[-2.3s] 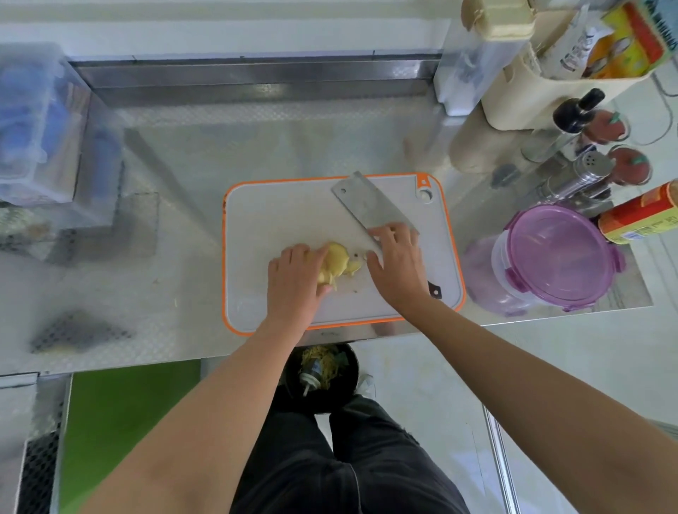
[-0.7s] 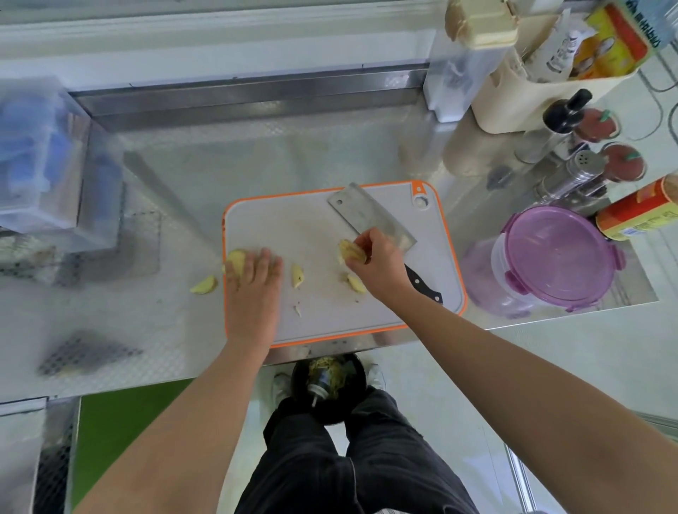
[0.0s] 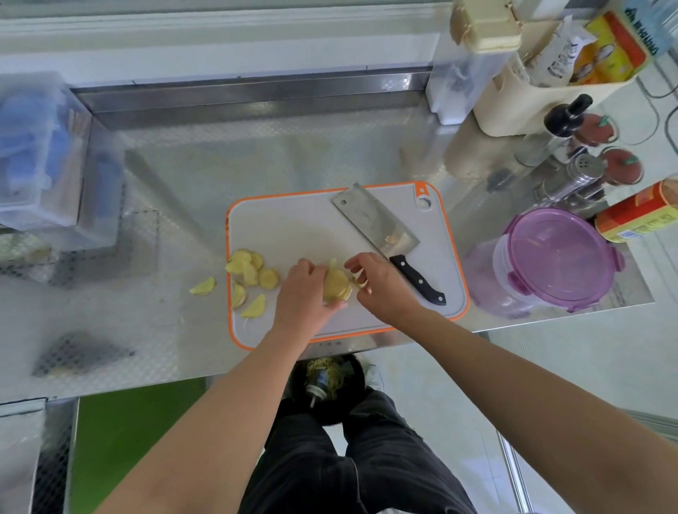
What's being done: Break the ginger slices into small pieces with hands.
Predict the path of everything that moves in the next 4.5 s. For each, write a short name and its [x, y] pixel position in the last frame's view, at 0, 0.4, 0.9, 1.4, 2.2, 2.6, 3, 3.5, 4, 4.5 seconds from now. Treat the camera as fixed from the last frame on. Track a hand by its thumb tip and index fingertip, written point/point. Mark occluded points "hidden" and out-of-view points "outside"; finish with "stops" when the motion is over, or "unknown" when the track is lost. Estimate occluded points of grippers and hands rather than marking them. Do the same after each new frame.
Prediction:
cleaver with black handle: [387, 235] [387, 235] [387, 235] [387, 235] [387, 235] [378, 229] [404, 211] [418, 222] stops
stack of large ginger slices: [337, 284] [338, 284] [340, 285] [339, 289] [336, 288] [327, 242] [343, 216] stops
half-moon ginger slice: [202, 286] [202, 286] [202, 286] [202, 286] [202, 286] [202, 286] [202, 286] [202, 286] [224, 279] [246, 272]
left hand: [343, 304]/[324, 273] [339, 308]/[326, 281] [334, 311]/[326, 284] [334, 308]/[327, 283] [340, 304]/[329, 288] [326, 247]/[326, 252] [341, 217]/[337, 224] [311, 239]/[305, 226] [213, 284]/[211, 279] [255, 278]/[246, 270]
right hand: [368, 288]/[350, 266] [362, 292]/[358, 269] [370, 259]/[369, 255] [366, 272]/[360, 264] [344, 286]/[342, 276] [382, 255]/[390, 238] [415, 249]/[423, 235] [372, 253]/[373, 239] [307, 274]/[296, 257] [300, 275]/[292, 259]

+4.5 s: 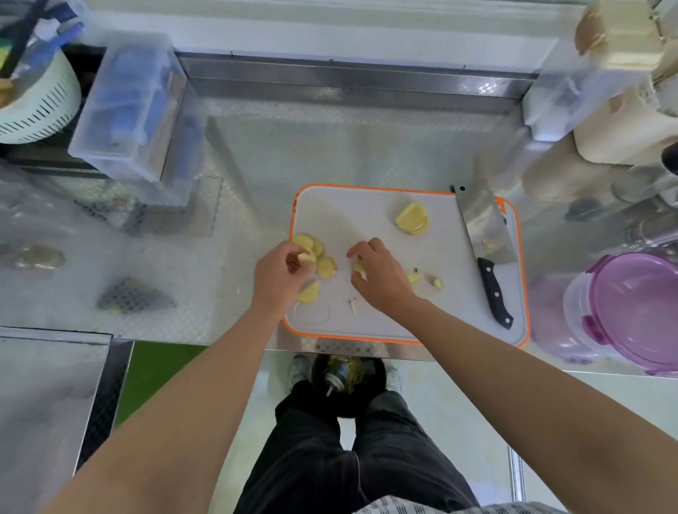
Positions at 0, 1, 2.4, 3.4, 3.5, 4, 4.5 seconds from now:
stack of round ginger slices: [306, 258] [321, 249] [386, 241] [387, 212] [386, 212] [383, 214] [391, 210]
left hand: [313, 265]/[305, 256] [320, 253]/[313, 247] [382, 249]/[380, 251] [387, 213]/[389, 203] [397, 217]/[399, 215] [384, 226]/[373, 197] [385, 224]/[381, 206]
right hand: [357, 271]/[351, 253] [333, 252]/[331, 237] [398, 254]/[398, 248] [431, 226]/[436, 194] [438, 226]/[440, 214] [426, 224]/[434, 197] [415, 230]/[428, 198]

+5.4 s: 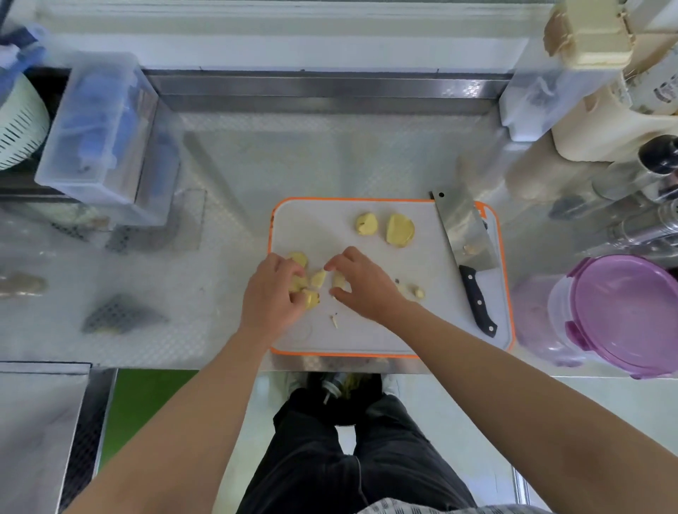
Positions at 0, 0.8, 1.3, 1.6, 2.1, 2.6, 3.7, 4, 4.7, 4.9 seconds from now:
stack of irregular ginger slices: hidden [287, 306] [289, 309] [295, 300] [331, 288] [380, 287] [384, 290] [383, 290] [360, 263] [329, 227]
left hand: [299, 292]/[297, 274] [290, 320]/[282, 308] [288, 317]/[283, 306] [295, 297]/[295, 293] [324, 287]/[324, 282] [370, 285]/[374, 278] [372, 294]/[372, 285] [376, 294]/[377, 274] [351, 260]/[350, 263] [322, 228]/[325, 233]
right hand: [333, 287]/[329, 268] [318, 303]/[322, 293] [322, 300]/[329, 292] [325, 301]/[324, 298] [371, 287]/[371, 270] [409, 292]/[401, 276] [384, 296]/[385, 285] [388, 294]/[389, 288] [368, 268]/[365, 252] [371, 246]/[365, 234]

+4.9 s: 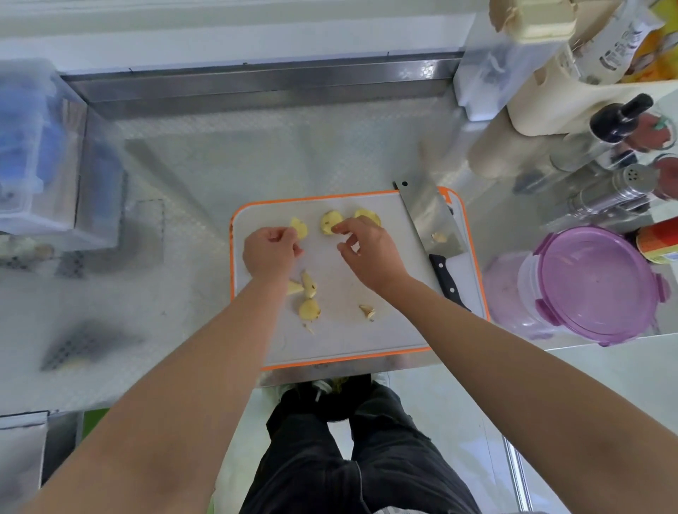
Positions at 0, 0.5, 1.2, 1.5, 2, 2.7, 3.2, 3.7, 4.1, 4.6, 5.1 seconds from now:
left hand: [290, 230]/[294, 234] [289, 224]/[286, 229] [257, 288]/[250, 268] [258, 274]/[256, 258] [328, 282]/[336, 282] [276, 292]/[279, 270] [255, 306]/[251, 280] [251, 305]/[253, 290] [250, 308]/[250, 302] [256, 318]/[247, 306] [313, 298]/[309, 277]
right hand: [342, 244]/[335, 232] [334, 259]/[330, 250] [334, 279]/[332, 274] [341, 291]/[334, 283] [360, 275]/[364, 272] [346, 296]/[348, 284] [306, 286]/[299, 272] [285, 294]/[282, 275] [272, 291]/[268, 274] [288, 284]/[288, 273] [358, 277]/[356, 276]

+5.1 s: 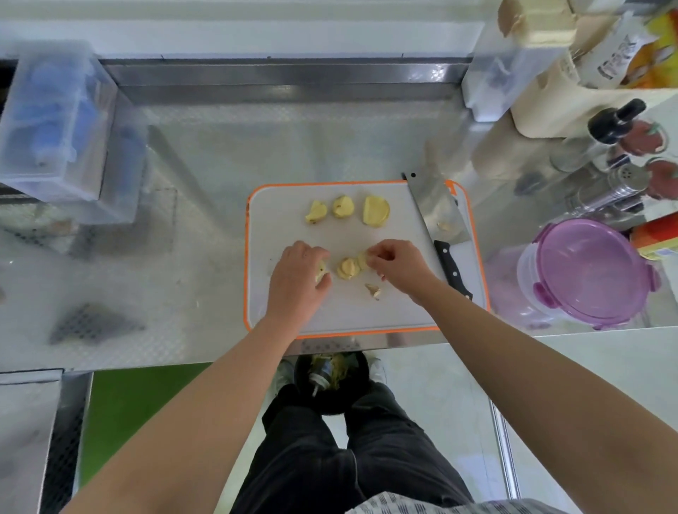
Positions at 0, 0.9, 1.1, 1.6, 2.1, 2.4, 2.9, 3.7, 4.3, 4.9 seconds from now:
cleaver with black handle: [441, 223] [441, 223] [441, 223] [441, 223] [441, 223] [441, 223] [441, 223] [441, 223] [447, 237] [386, 261]
stack of small ginger slices: [349, 268] [350, 266] [357, 271] [298, 211] stops
left hand: [325, 276]/[323, 256] [350, 282]/[346, 259] [354, 280]/[353, 261] [297, 222]/[291, 208] [305, 260]/[296, 250] [297, 294]/[293, 276] [316, 288]/[312, 277] [329, 255]/[330, 256] [367, 265]/[369, 257] [369, 274]/[378, 270]
right hand: [369, 259]/[367, 258] [358, 266]/[366, 265] [380, 259]/[376, 256] [356, 246]/[347, 244] [326, 266]/[317, 251] [318, 269]/[317, 266] [327, 270]/[328, 266] [407, 246]/[416, 226] [451, 260]/[458, 257] [409, 289]/[408, 277]

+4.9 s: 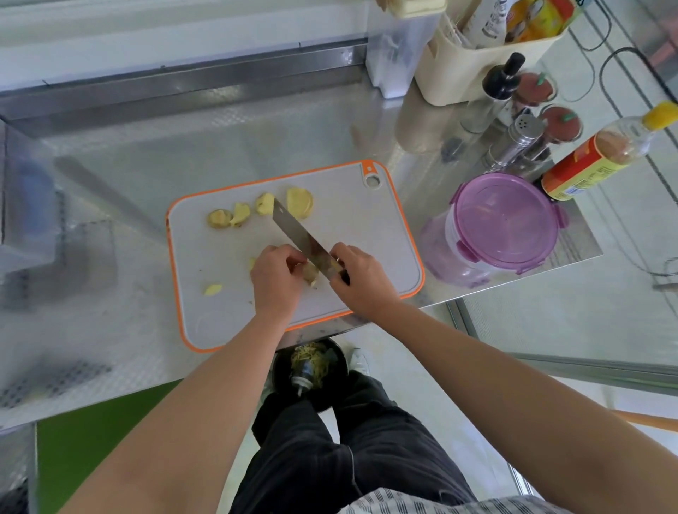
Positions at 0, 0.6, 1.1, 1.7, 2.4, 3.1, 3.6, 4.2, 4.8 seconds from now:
cleaver with black handle: [311, 250] [344, 208] [349, 223] stops
left hand: [297, 266]/[305, 260] [292, 283]/[294, 272] [255, 282]/[247, 257] [259, 274]/[255, 262] [224, 272]/[223, 269] [224, 282]/[223, 274] [227, 269]/[223, 265] [230, 267]/[228, 267] [252, 285]/[247, 279]
right hand: [337, 272]/[334, 261] [362, 252]/[354, 230] [300, 280]/[304, 261] [295, 272]/[299, 263] [267, 255]/[267, 257] [246, 269]/[239, 255] [253, 278]/[251, 270] [254, 278]/[252, 265] [284, 269]/[275, 248]

